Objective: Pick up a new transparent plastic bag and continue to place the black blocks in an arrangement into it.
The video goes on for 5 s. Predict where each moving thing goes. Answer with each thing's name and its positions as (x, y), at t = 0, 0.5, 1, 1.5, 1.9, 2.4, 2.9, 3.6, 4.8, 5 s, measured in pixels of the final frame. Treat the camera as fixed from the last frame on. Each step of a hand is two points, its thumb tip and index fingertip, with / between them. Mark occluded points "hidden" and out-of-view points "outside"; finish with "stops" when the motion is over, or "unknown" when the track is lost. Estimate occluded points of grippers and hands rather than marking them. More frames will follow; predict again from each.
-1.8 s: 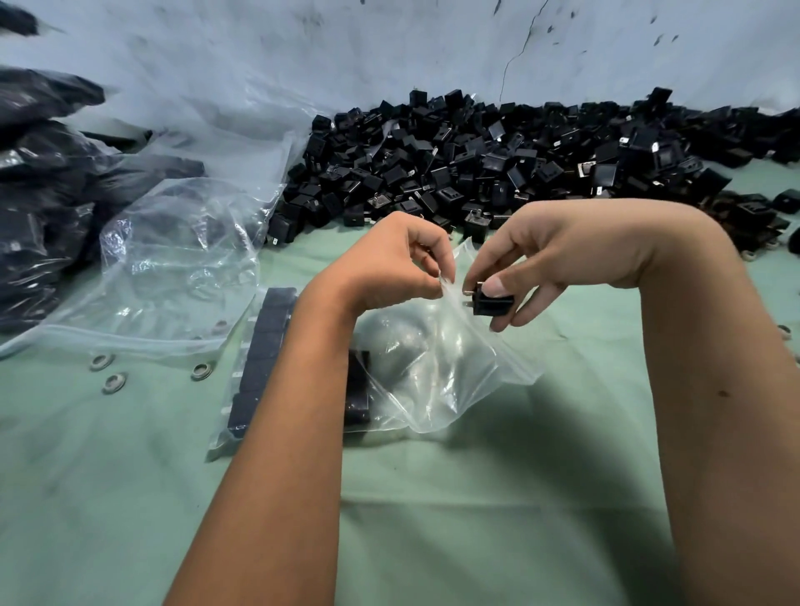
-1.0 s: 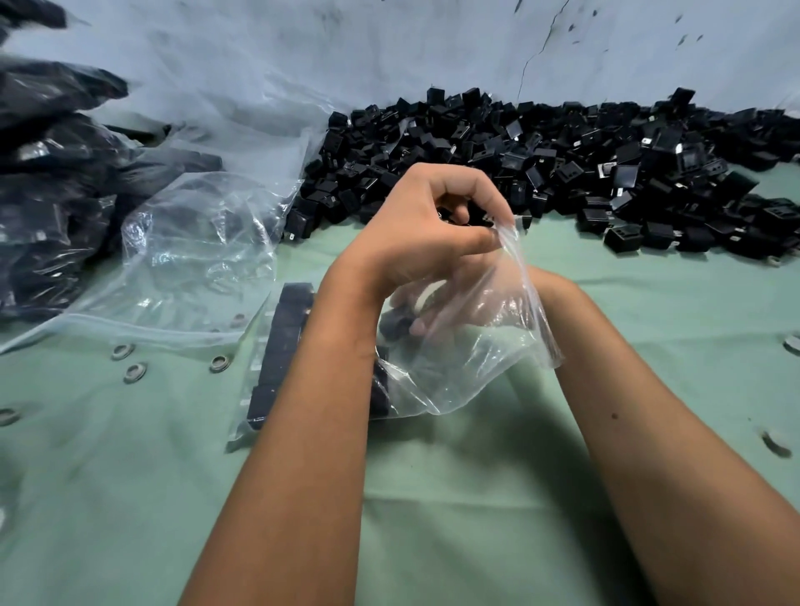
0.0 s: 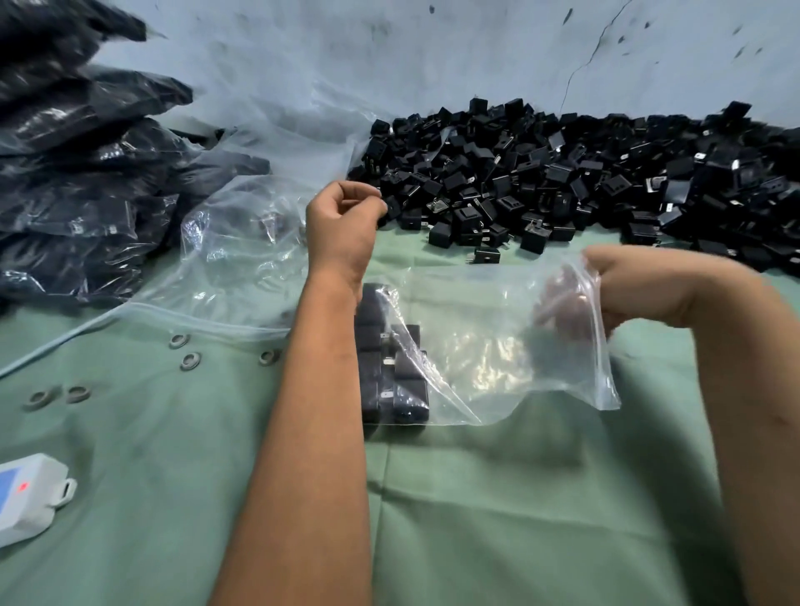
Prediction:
transparent zip bag with arranged black blocks: (444, 347) (435, 353) (435, 353) (435, 353) (431, 355) (428, 351) (425, 344) (420, 339) (439, 350) (433, 351)
black plug block: (440, 235) (438, 235) (510, 193) (631, 309) (551, 307) (470, 316) (425, 312) (409, 307) (411, 317) (411, 317)
left hand: (380, 210)/(379, 196) (386, 225)/(390, 212) (437, 243)/(452, 223) (517, 292)/(598, 274) (528, 271)/(542, 261) (496, 252)/(507, 243) (457, 221)/(460, 209) (367, 264)/(380, 267) (408, 248)/(412, 253) (435, 256)/(417, 261)
right hand: (550, 323)/(543, 325) (445, 224)/(429, 219) (505, 214)/(496, 174) (617, 309)/(617, 303) (553, 315)/(543, 299) (492, 295)/(475, 287) (449, 300)/(441, 311) (416, 306)/(404, 301) (604, 263)/(591, 270) (552, 219)/(540, 229)

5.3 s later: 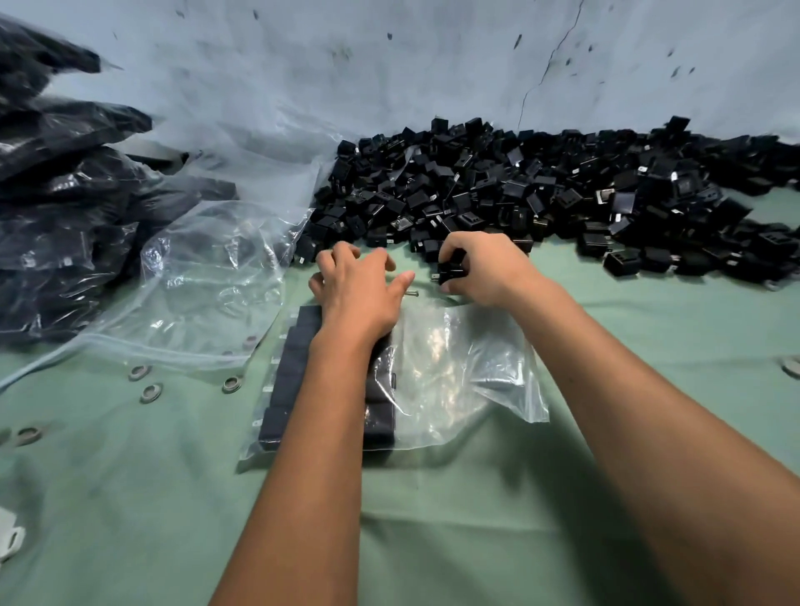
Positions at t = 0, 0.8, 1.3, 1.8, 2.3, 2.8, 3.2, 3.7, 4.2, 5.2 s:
black plug block: (452, 270) (541, 264) (451, 338) (418, 341) (404, 308) (403, 314) (393, 313) (382, 312) (376, 312) hidden
left hand: (409, 267)/(390, 267) (484, 298)/(503, 289) (470, 272)/(491, 269) (412, 277)/(412, 271) (382, 312)/(378, 310) (360, 290)/(362, 296) (357, 286)/(363, 294) (274, 245)/(279, 240) (307, 258)/(317, 254) (377, 273)/(389, 275)
right hand: (440, 289)/(442, 263) (524, 251)/(518, 254) (458, 343)/(452, 337) (421, 338)/(416, 327) (405, 319)/(391, 306) (415, 318)/(398, 306) (406, 312)/(392, 302) (401, 300)/(387, 297) (408, 308)/(400, 304) (404, 313)/(395, 317)

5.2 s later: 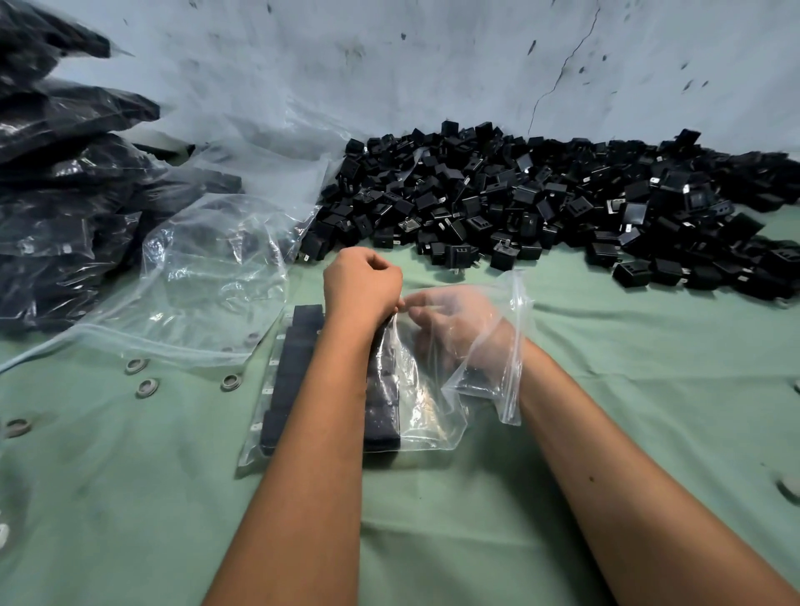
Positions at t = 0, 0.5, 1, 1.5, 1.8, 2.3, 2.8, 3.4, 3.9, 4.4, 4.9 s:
transparent zip bag with arranged black blocks: (398, 372) (398, 373) (411, 372) (411, 372) (416, 376) (404, 374) (407, 370) (410, 372) (410, 372) (421, 370) (422, 380)
black plug block: (461, 256) (461, 256) (461, 256) (539, 226) (558, 273) (455, 354) (445, 402) (425, 410) (422, 427) (429, 424) (429, 424)
black plug block: (504, 257) (504, 257) (504, 257) (504, 257) (504, 257) (504, 257) (504, 257) (504, 257) (504, 257) (504, 257) (526, 256)
left hand: (384, 274)/(396, 277) (403, 258)/(410, 266) (399, 261)/(409, 269) (461, 283)/(490, 266) (497, 300)/(532, 294) (486, 273)/(498, 264) (371, 261)/(376, 259) (314, 301)/(332, 301) (308, 304)/(337, 304) (311, 293)/(342, 290) (485, 304)/(547, 293)
right hand: (410, 316)/(401, 319) (420, 306)/(405, 299) (522, 224)/(506, 225) (526, 243)/(527, 217) (547, 290)/(525, 272) (469, 360)/(448, 350) (447, 385)/(429, 382) (434, 406)/(430, 402) (430, 412)/(424, 413) (516, 333)/(521, 340) (509, 269)/(521, 251)

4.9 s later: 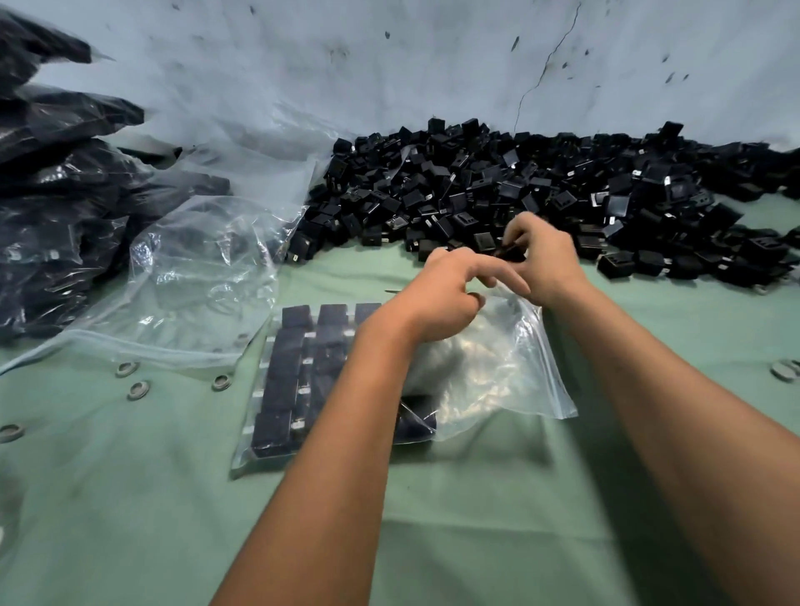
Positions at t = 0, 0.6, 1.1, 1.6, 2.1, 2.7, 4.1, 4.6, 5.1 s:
transparent zip bag with arranged black blocks: (410, 375) (397, 377) (395, 371) stops
black plug block: (510, 251) (521, 344) (468, 367) (415, 387) (412, 389) (413, 380) stops
black plug block: hidden hidden hidden hidden hidden hidden (457, 349) (433, 353) (413, 357)
left hand: (470, 299)/(529, 287) (459, 295)/(479, 292) (467, 277)/(484, 269) (474, 270)/(492, 262) (481, 272)/(497, 261) (480, 297)/(491, 287) (467, 281)/(477, 269) (477, 284)/(488, 269) (479, 284)/(495, 269)
right hand: (495, 264)/(506, 246) (495, 347)/(489, 332) (452, 355)/(439, 344) (436, 342)/(421, 336) (431, 359)/(407, 354) (506, 295)/(501, 296) (473, 358)/(467, 337) unknown

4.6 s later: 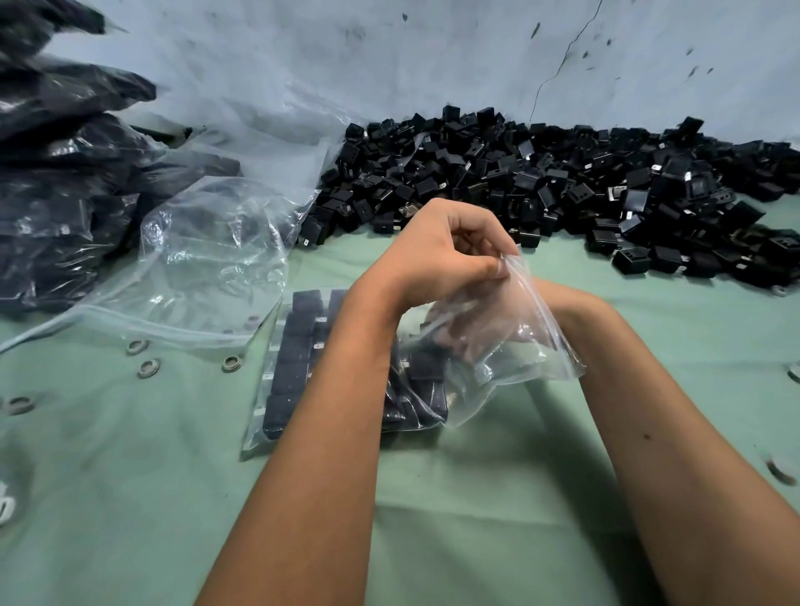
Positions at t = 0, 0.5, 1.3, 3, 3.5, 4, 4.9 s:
black plug block: (448, 341) (425, 345) (420, 339) stops
black plug block: hidden hidden hidden (542, 282) (464, 318) (442, 322) (431, 326)
left hand: (494, 273)/(506, 258) (497, 273)/(514, 258) (483, 302)/(484, 294) (489, 284)/(497, 272) (495, 269)/(514, 257) (498, 270)/(515, 257) (428, 228)/(427, 227)

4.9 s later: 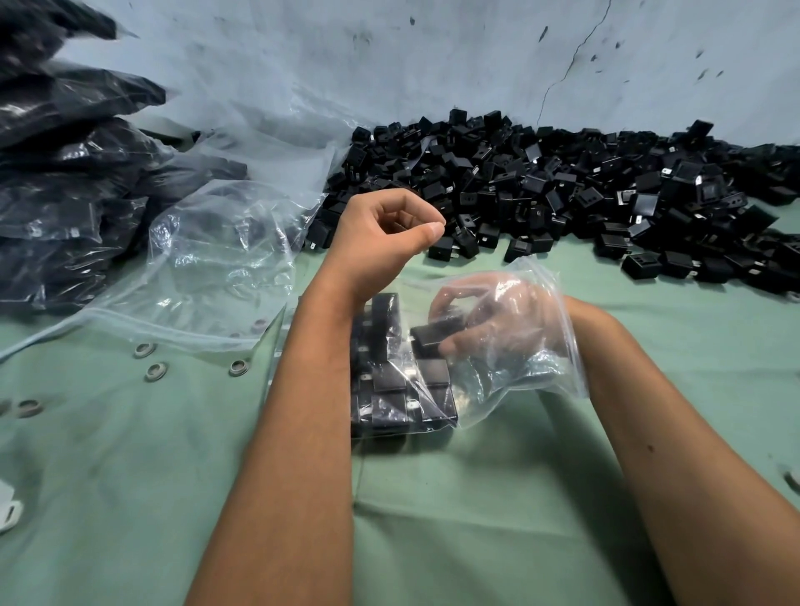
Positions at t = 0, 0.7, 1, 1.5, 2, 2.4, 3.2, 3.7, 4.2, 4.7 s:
black plug block: (439, 331) (461, 315) (458, 315) (454, 326) (431, 321) (423, 321) hidden hidden hidden hidden
black plug block: (518, 251) (518, 251) (518, 251) (518, 251) (518, 251) (518, 251) (518, 251) (559, 274) (553, 308) (487, 335)
left hand: (436, 232)/(436, 231) (432, 236)/(433, 236) (431, 235)/(433, 236) (432, 309)/(427, 302) (418, 289)/(433, 283) (392, 257)/(404, 256) (492, 288)/(464, 269) (501, 283)/(534, 257) (501, 272)/(516, 263) (513, 258)/(525, 243)
right hand: (446, 356)/(436, 328) (458, 307)/(454, 315) (469, 293)/(464, 305) (465, 329)/(477, 338) (450, 324)/(437, 314) (441, 319)/(430, 309) (563, 256)/(550, 254) (542, 283)/(553, 268) (545, 305)/(524, 308) (492, 329)/(478, 327)

